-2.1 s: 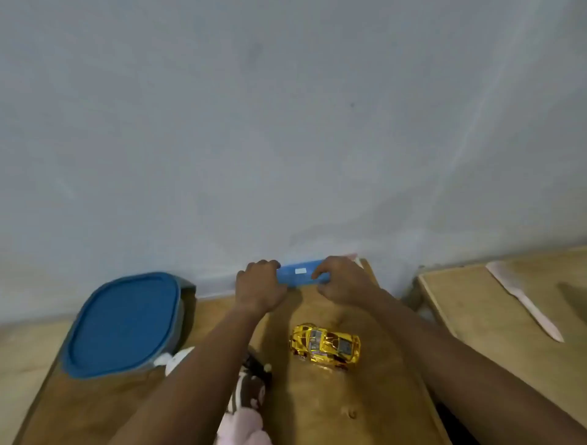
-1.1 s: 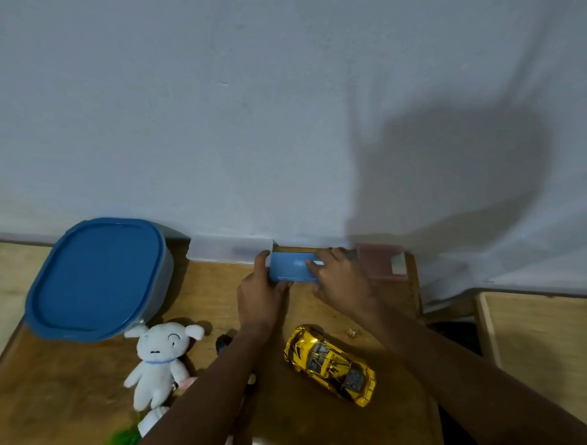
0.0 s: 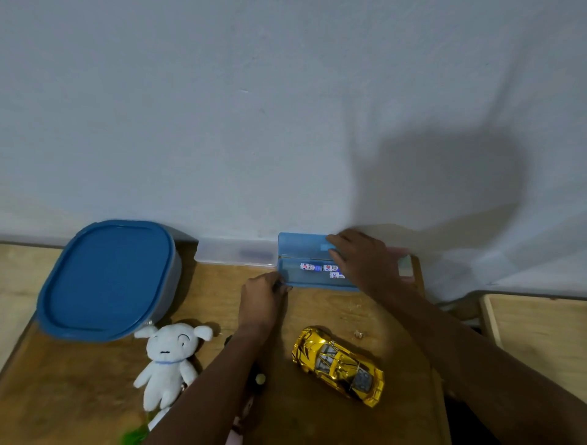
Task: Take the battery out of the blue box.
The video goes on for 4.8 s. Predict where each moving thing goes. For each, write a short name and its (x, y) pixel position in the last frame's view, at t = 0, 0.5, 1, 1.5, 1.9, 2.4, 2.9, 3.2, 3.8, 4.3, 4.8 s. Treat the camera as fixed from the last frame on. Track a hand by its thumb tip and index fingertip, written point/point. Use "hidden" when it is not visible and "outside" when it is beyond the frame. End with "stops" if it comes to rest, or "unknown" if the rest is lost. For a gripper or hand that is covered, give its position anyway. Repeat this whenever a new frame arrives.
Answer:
bunch of three batteries: (323, 270) (323, 270) (326, 274) (303, 270) (302, 271) (321, 274) (340, 306) (340, 304) (341, 299) stops
left hand: (286, 286)/(285, 283) (285, 285)/(284, 280) (284, 283)/(283, 278) (285, 284)/(285, 280) (284, 283)/(285, 280) (284, 283)/(283, 278) (290, 285)/(285, 276) (289, 286)/(285, 277) (292, 285)/(273, 258) (296, 272)/(294, 260) (363, 278)/(349, 268)
right hand: (336, 254)/(333, 243) (355, 283)/(349, 285) (342, 279)/(336, 279) (318, 269)/(308, 265) (312, 270)/(310, 271) (317, 279)/(317, 268) (339, 314)/(337, 298) (337, 312)/(340, 299) (356, 273)/(364, 257) (357, 275)/(357, 261) (392, 282)/(390, 260)

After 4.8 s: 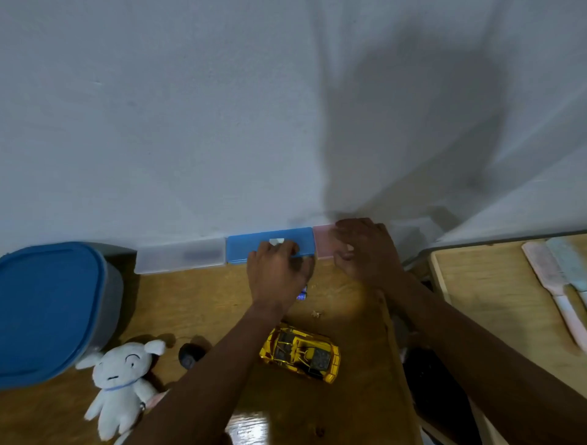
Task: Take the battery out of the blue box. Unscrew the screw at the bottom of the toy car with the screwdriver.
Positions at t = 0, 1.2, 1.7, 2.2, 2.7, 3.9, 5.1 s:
clear plastic box: (181, 255) (181, 255) (181, 255) (181, 255) (159, 257) (174, 263) (179, 257)
small black screwdriver: hidden hidden hidden hidden hidden (183, 267) (327, 326)
left hand: (309, 260)/(295, 252) (319, 260)/(306, 259) (266, 318)/(255, 319) (224, 330)/(218, 322) (160, 277)/(130, 260) (173, 285)/(166, 279) (279, 367)/(259, 346)
right hand: (340, 258)/(336, 236) (342, 272)/(335, 248) (290, 334)/(294, 317) (252, 333)/(255, 309) (184, 271)/(184, 256) (193, 266)/(199, 264) (326, 337)/(328, 325)

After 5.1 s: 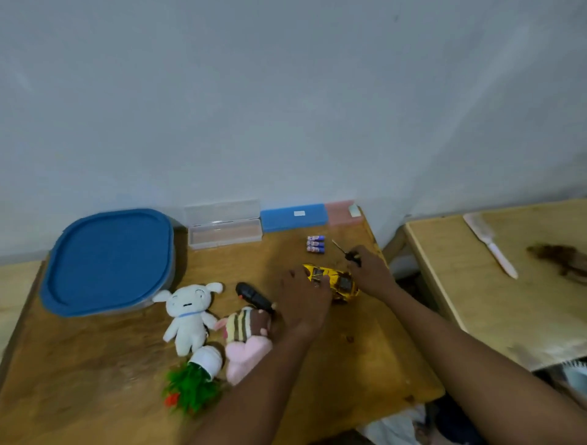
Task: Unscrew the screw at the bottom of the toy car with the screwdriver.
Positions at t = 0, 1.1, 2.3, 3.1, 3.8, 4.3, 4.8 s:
gold toy car: (328, 283) (316, 287) (284, 259) (282, 254) (284, 259) (282, 251) (282, 251)
small black screwdriver: (349, 256) (356, 279) (330, 253) (323, 249) (325, 244) (324, 235) (322, 234)
left hand: (325, 274)/(304, 271) (338, 300)/(319, 295) (282, 251)/(290, 249) (284, 245)/(282, 236) (284, 249)/(282, 238) (279, 241)/(280, 234) (281, 242)/(280, 233)
right hand: (350, 263)/(349, 256) (360, 287)/(352, 285) (324, 253)/(318, 251) (320, 246)/(337, 269) (307, 237)/(308, 218) (317, 225)/(319, 205) (314, 222)/(315, 210)

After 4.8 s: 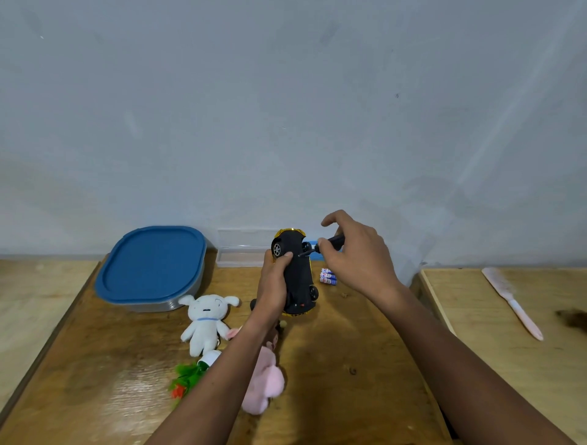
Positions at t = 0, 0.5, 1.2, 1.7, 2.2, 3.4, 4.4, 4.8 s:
gold toy car: (294, 271) (299, 274) (301, 276) (303, 277) (302, 280) (299, 284) (321, 307) (315, 309)
small black screwdriver: (326, 246) (331, 251) (333, 253) (333, 254) (332, 255) (330, 257) (353, 290) (355, 287)
black battery cover: (297, 274) (303, 278) (304, 279) (305, 281) (305, 283) (302, 287) (323, 309) (316, 311)
left hand: (292, 254)/(293, 250) (297, 257)/(297, 254) (298, 257)/(298, 254) (300, 259)/(299, 259) (300, 262)/(299, 260) (297, 265)/(297, 261) (319, 288)/(320, 289) (313, 289)/(314, 291)
right hand: (320, 235)/(322, 226) (330, 239)/(330, 228) (330, 237)/(328, 231) (333, 238)/(330, 237) (331, 237)/(329, 239) (320, 251)/(324, 235) (355, 294)/(345, 283) (348, 295)/(346, 290)

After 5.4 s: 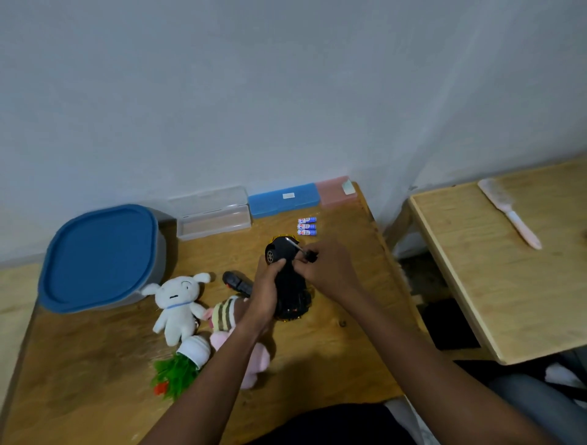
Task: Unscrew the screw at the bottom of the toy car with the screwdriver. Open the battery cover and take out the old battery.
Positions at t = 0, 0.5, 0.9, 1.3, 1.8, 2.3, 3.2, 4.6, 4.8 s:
gold toy car: (288, 278) (296, 281) (297, 283) (306, 292) (309, 299) (301, 302) (276, 283) (288, 291) (286, 287)
small black screwdriver: (307, 254) (318, 259) (356, 271) (372, 276) (372, 285) (374, 295) stops
black battery cover: (289, 283) (298, 284) (301, 285) (310, 293) (314, 302) (303, 305) (317, 274) hidden hidden
blue and white battery: hidden hidden hidden hidden hidden hidden (274, 273) (288, 282) (287, 281)
blue and white battery: hidden hidden hidden hidden hidden hidden (276, 280) (290, 291) (287, 288)
blue and white battery: hidden hidden hidden hidden hidden hidden (279, 288) (292, 300) (290, 297)
left hand: (285, 260)/(287, 251) (295, 262)/(295, 255) (290, 266)/(297, 269) (301, 274)/(304, 276) (304, 284)/(316, 284) (284, 280)/(308, 281) (274, 274)/(286, 273) (264, 271)/(295, 270) (262, 268)/(287, 268)
right hand: (296, 261)/(298, 267) (304, 269)/(310, 276) (347, 277)/(351, 283) (360, 282)/(362, 282) (365, 290)/(371, 279) (308, 301)/(306, 277) (325, 269)/(316, 259) (299, 283)/(297, 271) (292, 282)/(296, 265)

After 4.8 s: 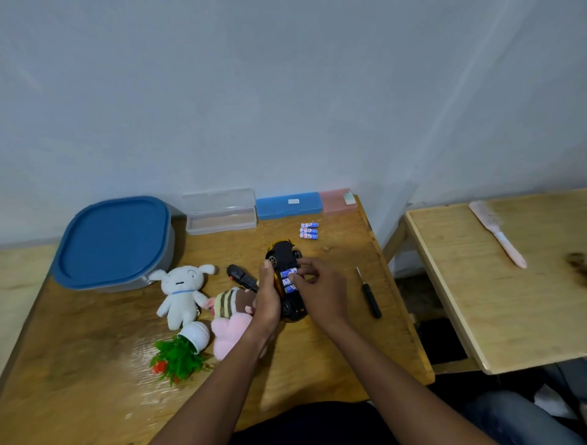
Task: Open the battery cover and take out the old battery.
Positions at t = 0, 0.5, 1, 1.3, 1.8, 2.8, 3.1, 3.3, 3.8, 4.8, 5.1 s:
gold toy car: (287, 280) (291, 277) (289, 282) (289, 278) (289, 277) (288, 277) (285, 279) (284, 279) (281, 272) (286, 276) (297, 288)
blue and white battery: (289, 273) (290, 269) (289, 274) (290, 262) (304, 274) (306, 273) (311, 274) (312, 287) (318, 270) (323, 266) (342, 275)
blue and white battery: (288, 281) (290, 279) (288, 282) (288, 277) (288, 277) (285, 272) (308, 267) (310, 268) (311, 271) (314, 264) (337, 269)
blue and white battery: (291, 289) (292, 286) (290, 290) (291, 284) (288, 286) (284, 286) (286, 285) (285, 285) (286, 278) (290, 270) (329, 262)
left hand: (267, 259)/(289, 263) (271, 259)/(296, 261) (267, 262)/(295, 267) (265, 258)/(296, 262) (272, 257)/(296, 258) (267, 257)/(296, 259) (266, 254)/(298, 258) (274, 259)/(300, 266) (277, 252)/(273, 250) (277, 253)/(279, 256) (291, 261)/(293, 271)
right hand: (293, 274)/(298, 259) (290, 272)/(298, 258) (294, 278)/(296, 272) (300, 263)/(298, 255) (284, 274)/(286, 272) (284, 277)/(283, 268) (306, 258)/(300, 260) (300, 269)/(298, 270) (296, 272)/(295, 269) (299, 262)/(298, 260) (328, 252)/(318, 255)

